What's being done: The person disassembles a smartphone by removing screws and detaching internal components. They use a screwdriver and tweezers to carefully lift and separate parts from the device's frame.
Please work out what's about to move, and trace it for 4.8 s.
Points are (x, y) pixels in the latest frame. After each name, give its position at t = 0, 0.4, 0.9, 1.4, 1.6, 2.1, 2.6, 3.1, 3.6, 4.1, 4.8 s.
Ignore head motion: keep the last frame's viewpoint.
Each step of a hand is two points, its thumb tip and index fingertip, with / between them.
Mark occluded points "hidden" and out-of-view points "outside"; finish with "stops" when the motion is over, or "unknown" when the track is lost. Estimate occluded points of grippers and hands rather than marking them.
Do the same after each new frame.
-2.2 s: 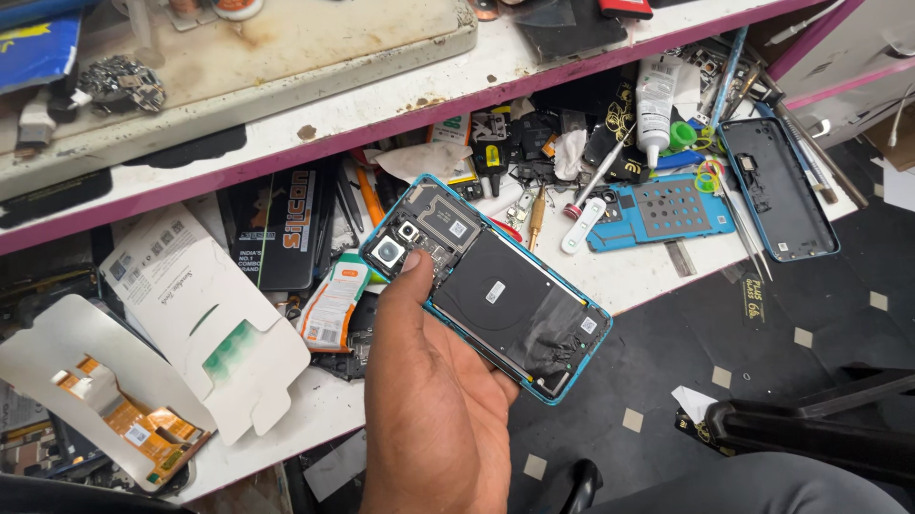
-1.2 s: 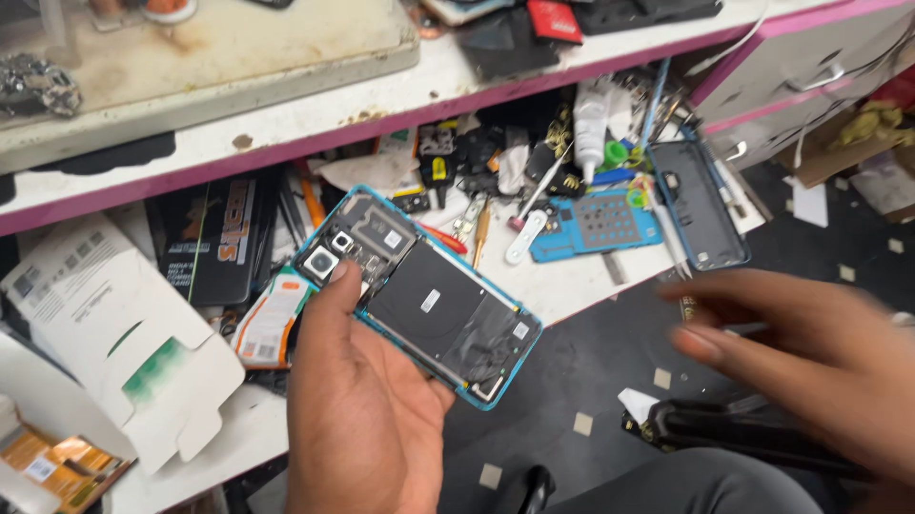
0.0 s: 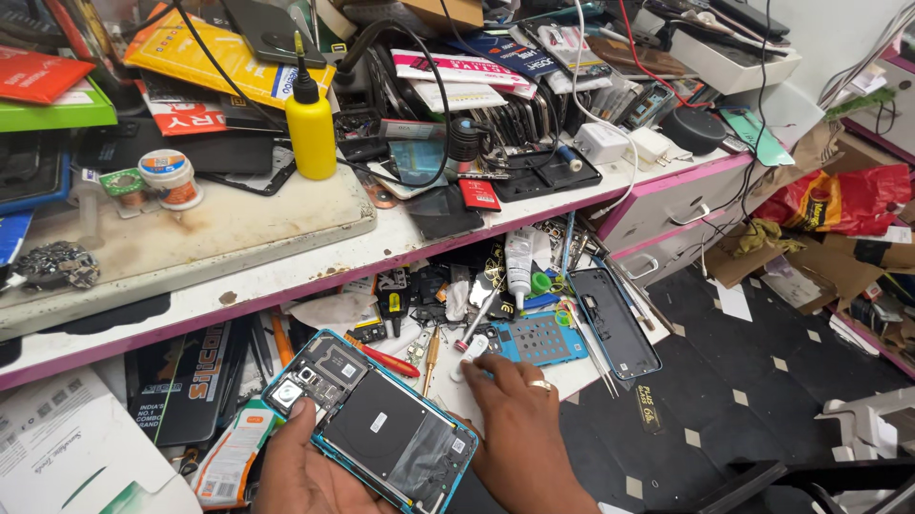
opened teal smartphone: (372, 421) (357, 431) (356, 431) (360, 429) (358, 428) (357, 426) (357, 428) (357, 435) (357, 433) (363, 432) (396, 445)
white oblong plastic tool: (470, 356) (450, 361) (448, 372) hidden hidden hidden (431, 399) stops
blue phone back panel: (540, 340) (540, 340) (540, 340) (540, 340) (494, 373) (490, 378) (479, 390) stops
left hand: (303, 402)/(354, 366) (287, 408)/(337, 369) (283, 407)/(336, 378) (281, 399)/(339, 375) (277, 401)/(334, 379) (275, 401)/(337, 379) (278, 400)/(330, 375) (278, 403)/(331, 383) (279, 402)/(331, 381) (290, 401)/(340, 379) (304, 405)/(357, 382)
right hand: (465, 425)/(464, 363) (452, 427)/(462, 364) (461, 441)/(450, 378) (452, 454)/(437, 398) (445, 459)/(437, 403) (424, 472)/(407, 407) (554, 354)/(568, 342) (555, 354)/(562, 354) (562, 352)/(566, 347) (560, 348)/(568, 345) (469, 374)/(468, 356)

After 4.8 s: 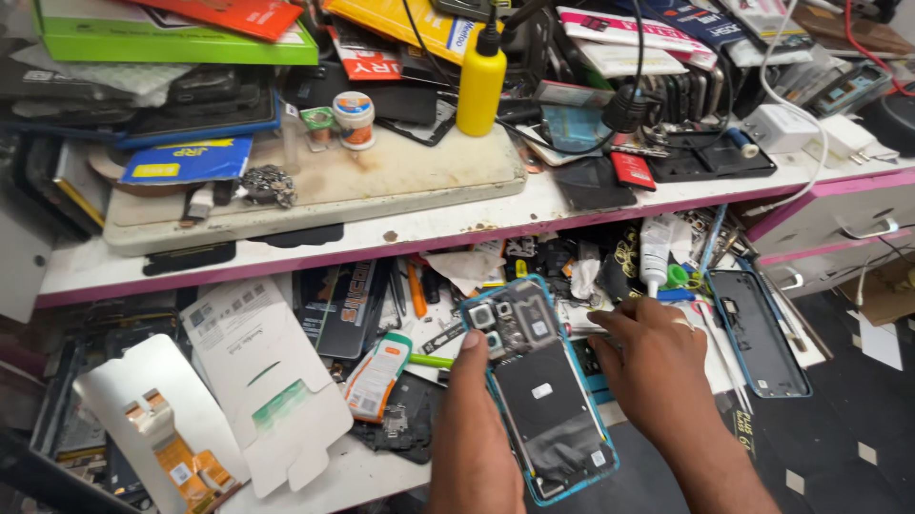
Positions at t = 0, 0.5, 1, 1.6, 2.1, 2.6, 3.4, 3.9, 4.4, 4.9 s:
opened teal smartphone: (538, 388) (560, 392) (558, 407) (604, 407) (648, 412) (636, 411) (540, 396) (545, 401) (568, 427) (602, 435)
silver screwdriver with red cap: (600, 313) (600, 313) (600, 313) (600, 313) (600, 313) (600, 313) (600, 313) (588, 309) (787, 292) (767, 350)
metal tweezers: (728, 366) (728, 366) (729, 358) (730, 352) (797, 371) (758, 349) (677, 304) hidden hidden hidden
left hand: (466, 334)/(503, 326) (483, 329)/(523, 351) (477, 346)/(520, 346) (514, 344)/(614, 326) (558, 373)/(643, 372) (560, 380)/(650, 365) (458, 342)/(548, 316) (465, 346)/(546, 323) (513, 361)/(578, 366) (546, 374)/(616, 378)
right hand: (600, 344)/(600, 328) (597, 335)/(595, 318) (700, 327)/(703, 315) (737, 368)/(757, 379) (765, 354)/(772, 357) (754, 352)/(749, 342) (657, 319)/(661, 297) (599, 323)/(599, 310) (814, 314)/(809, 316) (809, 365)/(777, 361)

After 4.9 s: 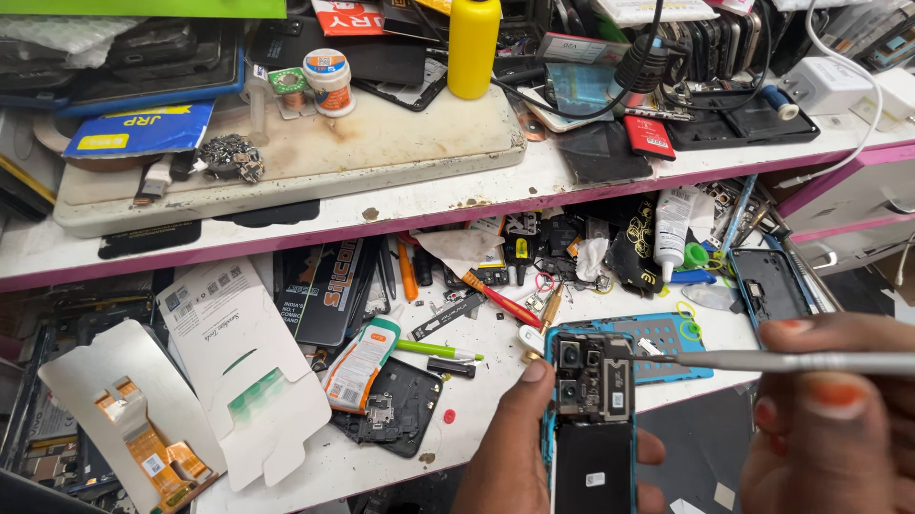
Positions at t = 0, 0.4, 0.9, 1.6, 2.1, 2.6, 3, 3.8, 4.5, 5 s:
opened teal smartphone: (592, 440) (607, 445) (612, 448) (619, 455) (620, 454) (629, 457) (649, 463) (682, 464) (691, 464) (697, 467)
silver screwdriver with red cap: (793, 363) (785, 370) (765, 379) (769, 363) (771, 353) (786, 349) (832, 287) (561, 289) stops
metal tweezers: hidden hidden hidden hidden hidden hidden hidden (628, 282) (587, 298) (587, 296)
left hand: (533, 371)/(612, 376) (553, 378)/(630, 383) (563, 385)/(631, 396) (565, 389)/(638, 408) (564, 390)/(640, 401) (571, 393)/(630, 381) (577, 397)/(637, 368) (565, 409)/(606, 383) (576, 413)/(612, 388) (578, 416)/(613, 390)
right hand: (845, 380)/(803, 368) (759, 369)/(754, 342) (728, 375)/(780, 370) (733, 357)/(856, 305) (742, 362)/(863, 291) (754, 366)/(806, 318) (838, 307)/(902, 259) (625, 310)/(615, 284) (596, 324)/(581, 304) (599, 321)/(586, 304)

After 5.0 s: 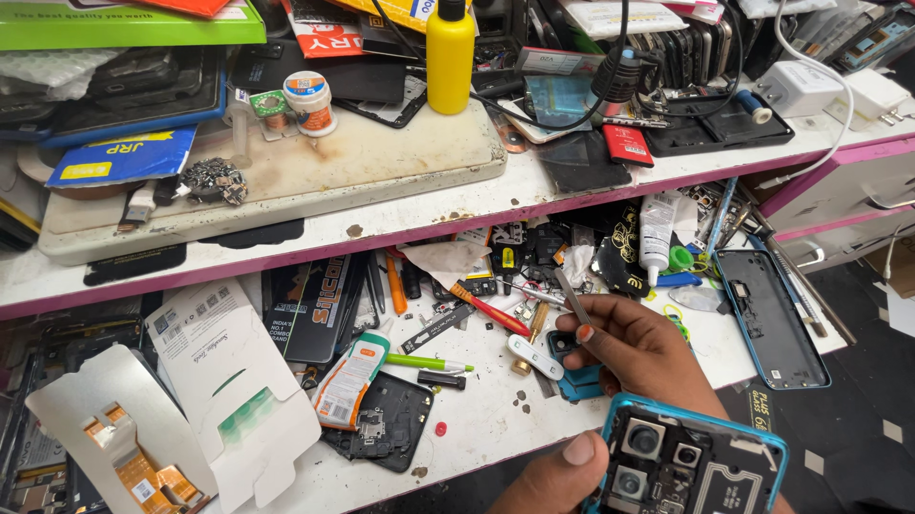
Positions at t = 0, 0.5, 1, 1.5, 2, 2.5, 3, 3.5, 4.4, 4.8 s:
opened teal smartphone: (686, 468) (716, 476) (694, 465) (679, 452) (551, 432) (508, 428) (498, 432) (485, 431) (504, 429) (495, 440)
metal tweezers: (573, 301) (576, 297) (607, 281) (727, 349) (777, 347) (737, 407) (716, 399) (718, 385) stops
left hand: (567, 422)/(602, 394) (573, 428)/(606, 398) (566, 421)/(596, 390) (568, 427)/(605, 386) (513, 496)/(577, 331) (499, 501)/(526, 312) (503, 492)/(515, 311) (463, 492)/(529, 327) (527, 500)/(542, 354) outside/(545, 360)
right hand: (586, 325)/(573, 309) (589, 322)/(577, 306) (600, 319)/(593, 302) (817, 304)/(713, 279) (793, 323)/(733, 310) (741, 373)/(682, 368) (755, 388)/(727, 378) (735, 373)/(688, 374) (742, 354)/(697, 358) (751, 352)/(709, 358)

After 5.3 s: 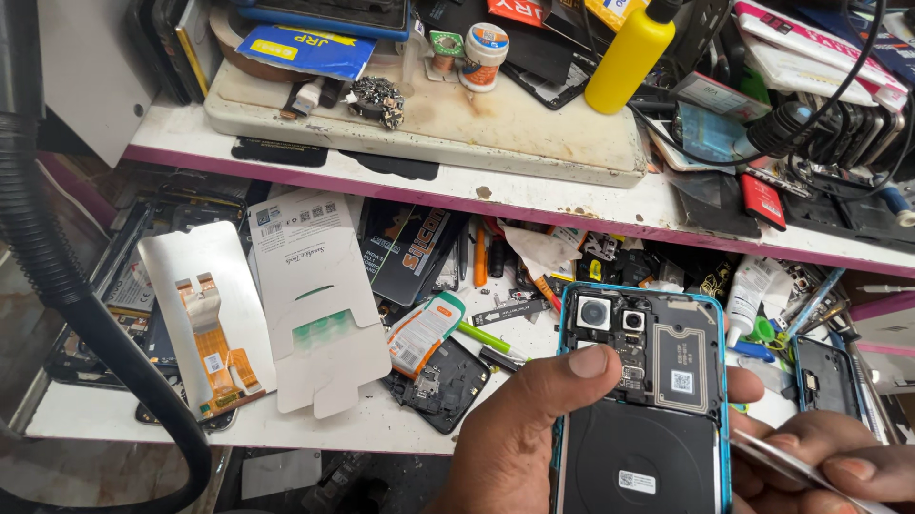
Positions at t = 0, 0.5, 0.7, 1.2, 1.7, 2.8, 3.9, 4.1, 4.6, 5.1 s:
opened teal smartphone: (640, 414) (634, 411) (620, 408) (593, 396) (568, 387) (517, 363) (537, 378) (557, 390) (573, 395) (638, 401)
metal tweezers: (793, 467) (789, 478) (757, 483) (743, 474) (726, 458) (657, 430) (692, 406) (741, 402) (766, 395) (797, 432)
left hand: (584, 357)/(715, 398) (581, 327)/(700, 368) (547, 304)/(665, 352) (508, 288)/(661, 367) (486, 280)/(608, 348) (447, 271)/(508, 272) (493, 278)/(563, 304) (526, 295)/(592, 325) (556, 314)/(601, 345) (555, 302)/(615, 287)
right hand: (840, 451)/(776, 438) (829, 454)/(759, 453) (810, 484)/(780, 462) (764, 480)/(761, 456) (713, 456)/(724, 449) (697, 428)/(663, 423) (764, 409)/(695, 410) (777, 401)/(708, 413) (774, 408)/(718, 389) (789, 429)/(731, 424)

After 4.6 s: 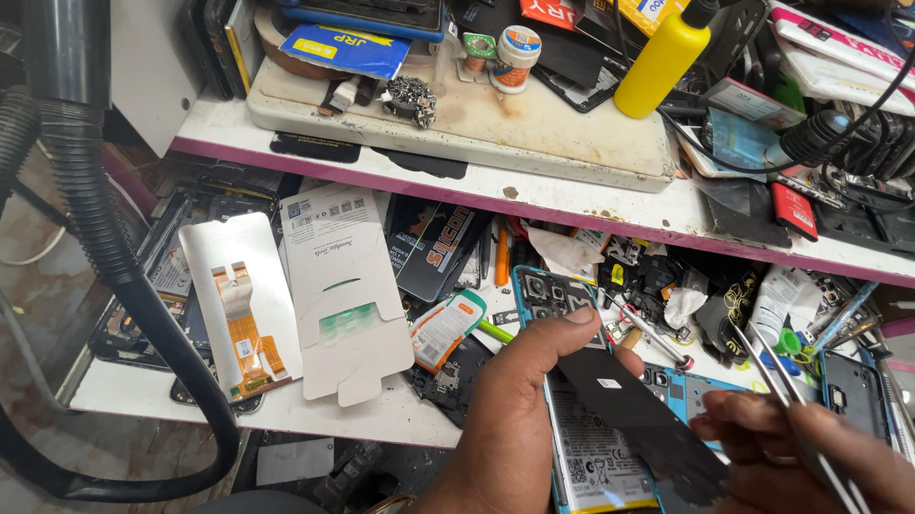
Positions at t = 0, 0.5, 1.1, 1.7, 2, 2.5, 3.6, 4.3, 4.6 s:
opened teal smartphone: (589, 397) (655, 405) (663, 409) (661, 412) (657, 413) (657, 416) (681, 421) (670, 426) (665, 425)
metal tweezers: (789, 407) (822, 447) (787, 461) (793, 471) (778, 468) (774, 464) (785, 467) (769, 467) (785, 470)
left hand: (574, 317)/(619, 349) (574, 304)/(634, 291) (566, 308)/(600, 288) (572, 308)/(609, 295) (569, 308)/(607, 298) (571, 313)/(607, 292) (592, 323)/(638, 319) (598, 324)/(657, 328) (592, 325)/(676, 339)
right hand: (798, 421)/(739, 400) (813, 444)/(752, 436) (837, 476)/(788, 455) (846, 487)/(810, 446) (843, 488)/(805, 444) (841, 486)/(799, 439) (825, 463)/(773, 418) (866, 491)/(805, 435) (829, 468)/(782, 413)

